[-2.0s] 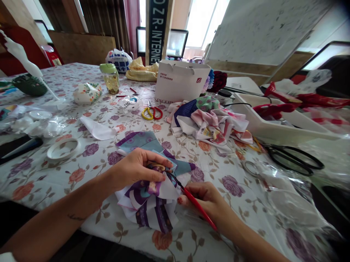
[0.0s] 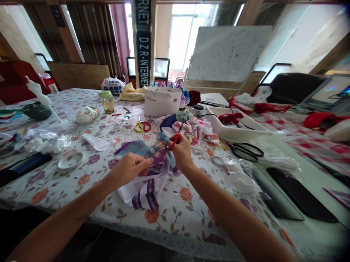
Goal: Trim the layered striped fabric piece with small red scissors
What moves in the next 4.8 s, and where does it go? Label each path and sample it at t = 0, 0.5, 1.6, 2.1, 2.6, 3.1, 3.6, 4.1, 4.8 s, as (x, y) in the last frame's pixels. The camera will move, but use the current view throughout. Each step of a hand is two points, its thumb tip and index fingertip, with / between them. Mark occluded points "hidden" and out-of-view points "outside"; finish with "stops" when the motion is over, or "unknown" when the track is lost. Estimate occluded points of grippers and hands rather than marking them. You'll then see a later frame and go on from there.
small red-handled scissors: (176, 139) (186, 133) (185, 153) (187, 152) (175, 167) (176, 159) (186, 153) (191, 152) (177, 160)
layered purple, white and blue striped fabric: (149, 172) (152, 168) (153, 175) (154, 172) (153, 174) (157, 176) (160, 178) (162, 176) (154, 177)
left hand: (153, 160)/(147, 174) (154, 165)/(151, 161) (166, 150)/(166, 152) (167, 143)/(160, 148) (156, 152)/(149, 147) (163, 156)/(162, 160) (171, 162)/(165, 160) (169, 166)/(169, 167) (161, 165)/(160, 163)
right hand: (167, 140)/(171, 139) (175, 135)/(179, 134) (175, 155)/(180, 155) (179, 153)/(184, 154) (167, 173)/(176, 170) (165, 164)/(173, 160) (174, 153)/(182, 155) (179, 150)/(187, 153) (168, 161)/(176, 163)

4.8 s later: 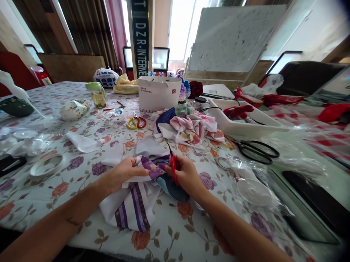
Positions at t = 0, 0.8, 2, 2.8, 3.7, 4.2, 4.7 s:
small red-handled scissors: (173, 165) (167, 183) (170, 179) stops
layered purple, white and blue striped fabric: (143, 188) (137, 180) (136, 180) stops
left hand: (153, 172)/(152, 169) (142, 149)/(137, 154) (144, 154)/(145, 154) (145, 156)/(145, 157) (147, 159)/(148, 160) (146, 159)/(147, 159) (145, 159)/(147, 157)
right hand: (162, 166)/(172, 168) (150, 178)/(158, 194) (153, 173)/(162, 191) (156, 173)/(165, 191) (153, 174)/(166, 191) (153, 178)/(162, 192) (154, 174)/(164, 192)

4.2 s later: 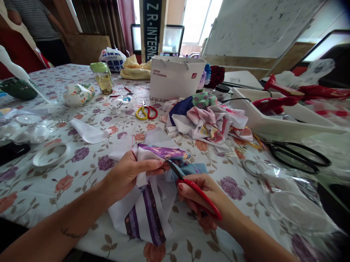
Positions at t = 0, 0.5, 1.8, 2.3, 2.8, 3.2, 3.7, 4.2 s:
right hand: (172, 186)/(181, 201) (174, 182)/(184, 202) (176, 183)/(193, 203) (174, 187)/(194, 204) (173, 186)/(195, 203) (175, 184)/(192, 205) stops

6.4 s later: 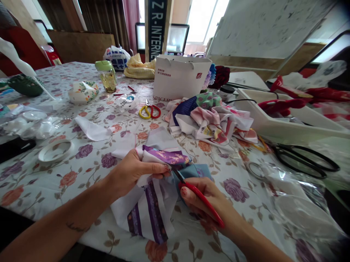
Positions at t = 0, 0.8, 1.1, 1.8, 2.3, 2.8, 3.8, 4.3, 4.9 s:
left hand: (171, 167)/(169, 166) (172, 167)/(170, 168) (173, 169)/(170, 169) (170, 164)/(168, 165) (171, 167)/(169, 170) (171, 168)/(168, 171) (168, 159)/(165, 162) (170, 164)/(166, 163) (174, 167)/(171, 167)

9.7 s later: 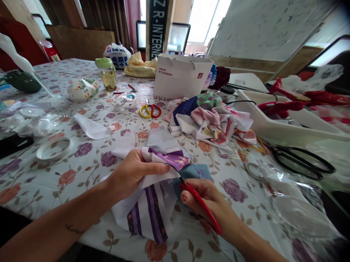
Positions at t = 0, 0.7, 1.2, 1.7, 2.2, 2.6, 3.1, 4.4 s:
left hand: (174, 167)/(174, 164) (176, 170)/(174, 167) (175, 170)/(174, 167) (175, 169)/(174, 168) (171, 165)/(169, 166) (174, 169)/(172, 168) (173, 171)/(170, 170) (172, 169)/(169, 171)
right hand: (174, 193)/(197, 204) (174, 192)/(195, 204) (174, 195)/(196, 204) (174, 192)/(197, 204) (172, 188)/(198, 197) (174, 192)/(193, 202) stops

